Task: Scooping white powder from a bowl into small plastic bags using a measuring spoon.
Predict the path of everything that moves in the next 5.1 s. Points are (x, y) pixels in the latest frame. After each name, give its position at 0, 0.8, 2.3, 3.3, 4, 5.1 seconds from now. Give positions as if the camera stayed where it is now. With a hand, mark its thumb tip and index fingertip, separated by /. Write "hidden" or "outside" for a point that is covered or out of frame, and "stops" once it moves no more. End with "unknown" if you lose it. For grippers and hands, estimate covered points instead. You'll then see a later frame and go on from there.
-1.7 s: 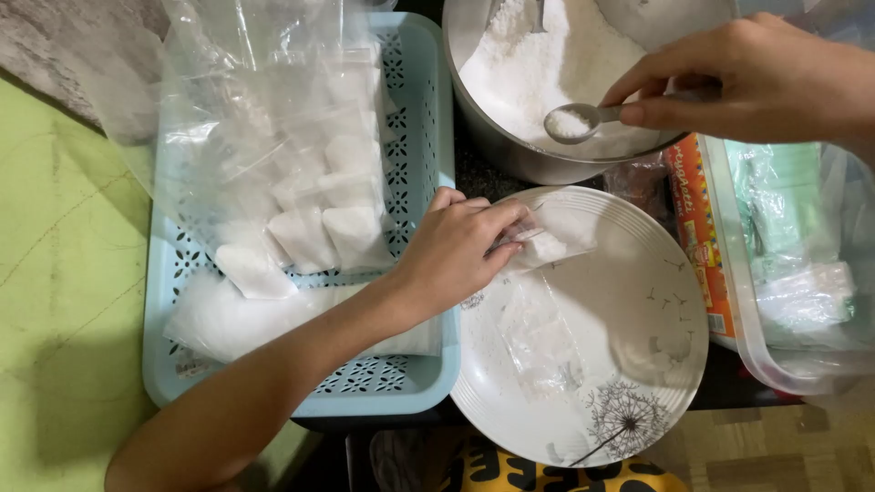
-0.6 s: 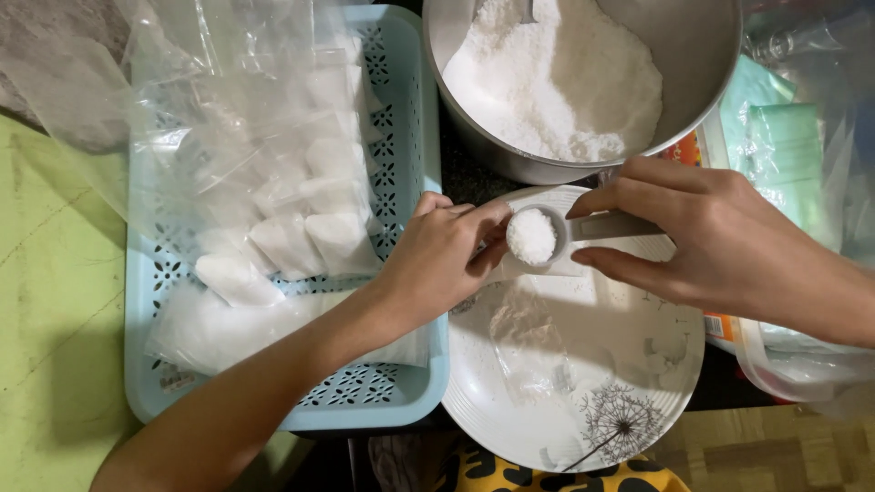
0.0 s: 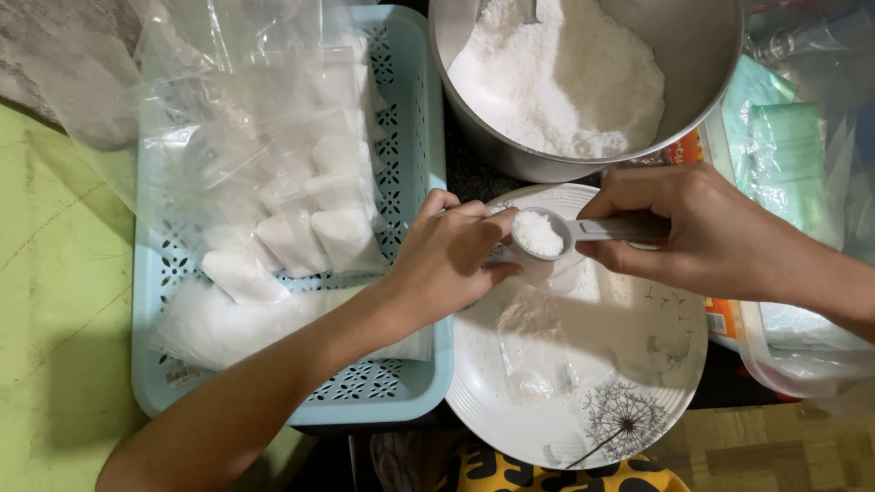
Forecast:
grey measuring spoon: (582, 231) (589, 229) (647, 248) (588, 241) (588, 225) (598, 226)
left hand: (516, 272)/(509, 221) (535, 276)/(518, 226) (528, 253)/(520, 249) (527, 278)/(541, 223) (536, 274)/(517, 219) (525, 269)/(521, 217)
right hand: (587, 252)/(576, 234) (593, 246)/(591, 227) (646, 267)/(647, 243) (605, 249)/(594, 234) (596, 233)/(595, 214) (604, 244)/(607, 215)

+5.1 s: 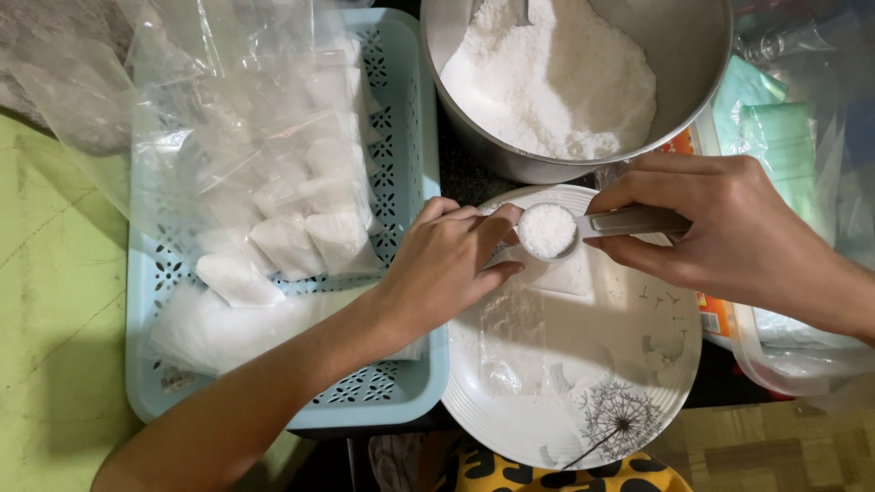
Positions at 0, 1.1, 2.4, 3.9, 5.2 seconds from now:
grey measuring spoon: (591, 225) (592, 239) (536, 116) (610, 213) (563, 45)
left hand: (519, 270)/(514, 218) (523, 277)/(525, 230) (513, 268)/(504, 253) (522, 263)/(498, 249) (520, 261)/(509, 246)
right hand: (597, 244)/(599, 214) (640, 231)/(617, 212) (561, 99)/(539, 109) (626, 222)/(604, 196) (588, 23)/(564, 17)

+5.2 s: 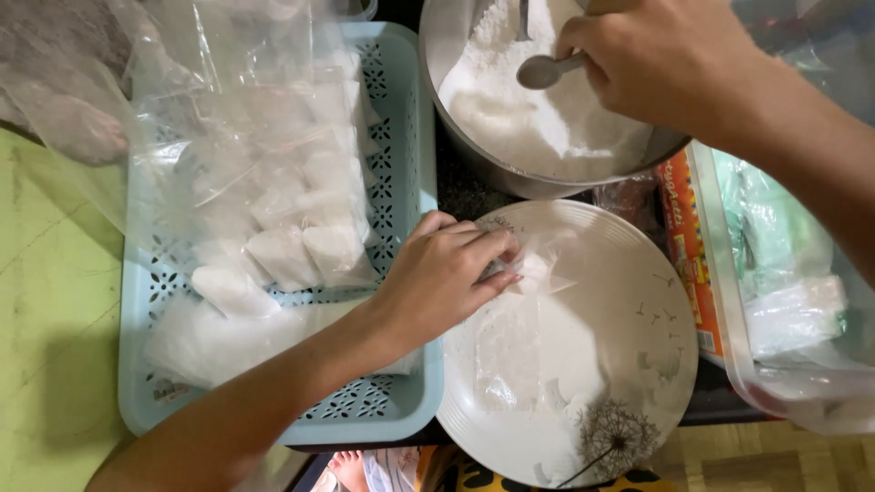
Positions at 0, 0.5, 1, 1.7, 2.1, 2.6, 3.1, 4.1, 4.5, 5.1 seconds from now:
grey measuring spoon: (563, 66) (531, 123) (560, 134) (609, 230) (574, 238) (597, 123) (531, 98) (576, 134) (613, 211) (573, 237)
right hand: (588, 45)/(564, 38) (562, 111)/(538, 117) (583, 119)/(560, 126) (629, 245)/(602, 211) (633, 223)/(604, 221) (628, 116)/(614, 96) (601, 79)/(540, 82) (601, 137)/(584, 128) (632, 220)/(604, 196) (630, 213)/(614, 221)

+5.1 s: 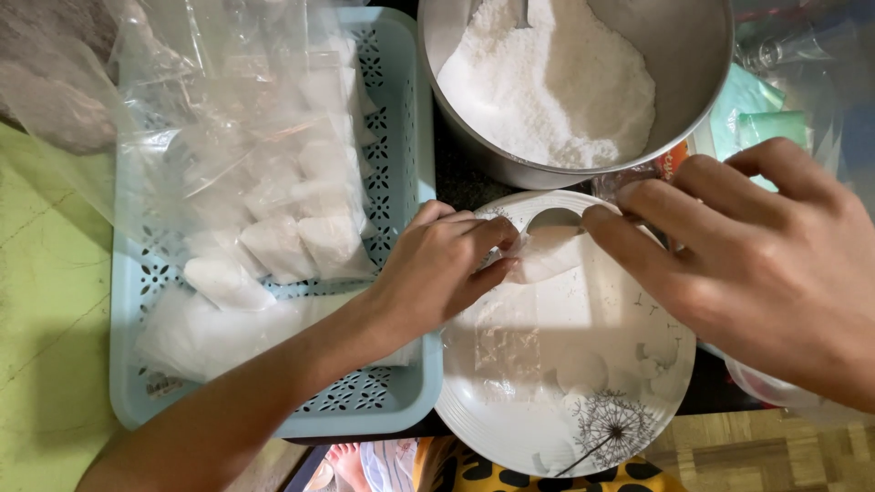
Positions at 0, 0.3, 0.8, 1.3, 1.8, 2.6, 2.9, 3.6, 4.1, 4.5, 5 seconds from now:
grey measuring spoon: (577, 225) (580, 217) (548, 93) (561, 94) stops
small clear plastic bag: (518, 298) (516, 298) (508, 297) (502, 279) (519, 252) (550, 171) (565, 170) (571, 262) (531, 286) (532, 278) (535, 278)
left hand: (511, 259)/(507, 251) (508, 260)/(503, 250) (513, 252)/(510, 252) (521, 247)/(519, 244) (534, 289)/(520, 227) (529, 247)/(534, 221) (533, 276)/(535, 226) (539, 286)/(517, 209) (529, 263)/(532, 228) (519, 238)/(519, 231) (522, 253)/(519, 237)
right hand: (634, 202)/(618, 210) (626, 207)/(608, 202) (584, 81)/(543, 84) (559, 310)/(532, 202) (551, 241)/(544, 234) (538, 204)/(533, 202) (613, 110)/(615, 128) (568, 230)/(565, 258) (551, 262)/(533, 259) (529, 256)/(528, 250) (600, 227)/(603, 209)

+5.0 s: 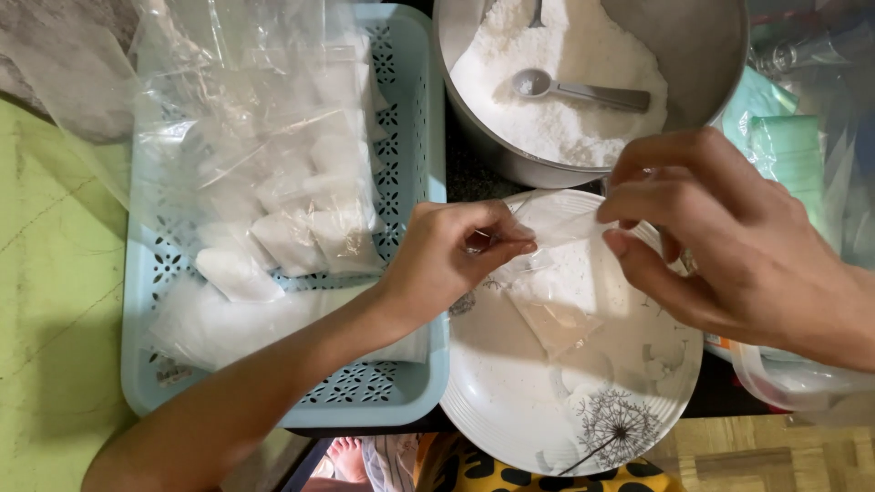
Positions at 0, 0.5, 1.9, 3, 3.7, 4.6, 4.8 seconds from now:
grey measuring spoon: (580, 93) (580, 93) (567, 127) (654, 191) (643, 177) (604, 61) (557, 84)
left hand: (534, 254)/(531, 237) (532, 252)/(523, 240) (526, 248)/(525, 234) (532, 248)/(521, 234) (531, 253)/(526, 230) (526, 253)/(523, 221) (527, 250)/(518, 227)
right hand: (614, 229)/(618, 211) (571, 234)/(563, 228) (579, 123)/(576, 123) (672, 207)/(641, 168) (657, 196)/(644, 150) (639, 50)/(621, 42) (594, 61)/(554, 73)

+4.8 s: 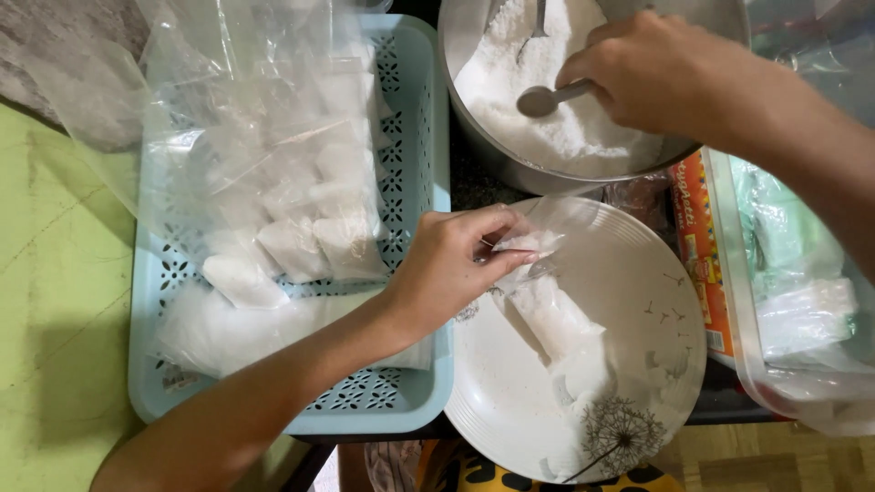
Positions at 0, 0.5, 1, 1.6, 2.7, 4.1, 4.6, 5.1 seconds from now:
grey measuring spoon: (563, 93) (580, 141) (634, 142) (605, 197) (571, 130) stops
small clear plastic bag: (545, 284) (548, 284) (548, 285) (551, 287) (552, 300) (588, 202) (563, 170) (303, 220)
left hand: (535, 259)/(525, 236) (535, 259)/(528, 235) (538, 262)/(530, 232) (537, 262)/(532, 226) (551, 272)/(555, 246) (544, 291)/(552, 233) (543, 311)/(502, 310) (578, 365)/(574, 356)
right hand: (601, 71)/(560, 82) (592, 139)/(583, 131) (648, 152)/(620, 126) (627, 190)/(618, 187) (614, 313)/(590, 243) (613, 181)/(610, 136) (586, 123)/(570, 141) (259, 181)/(271, 200)

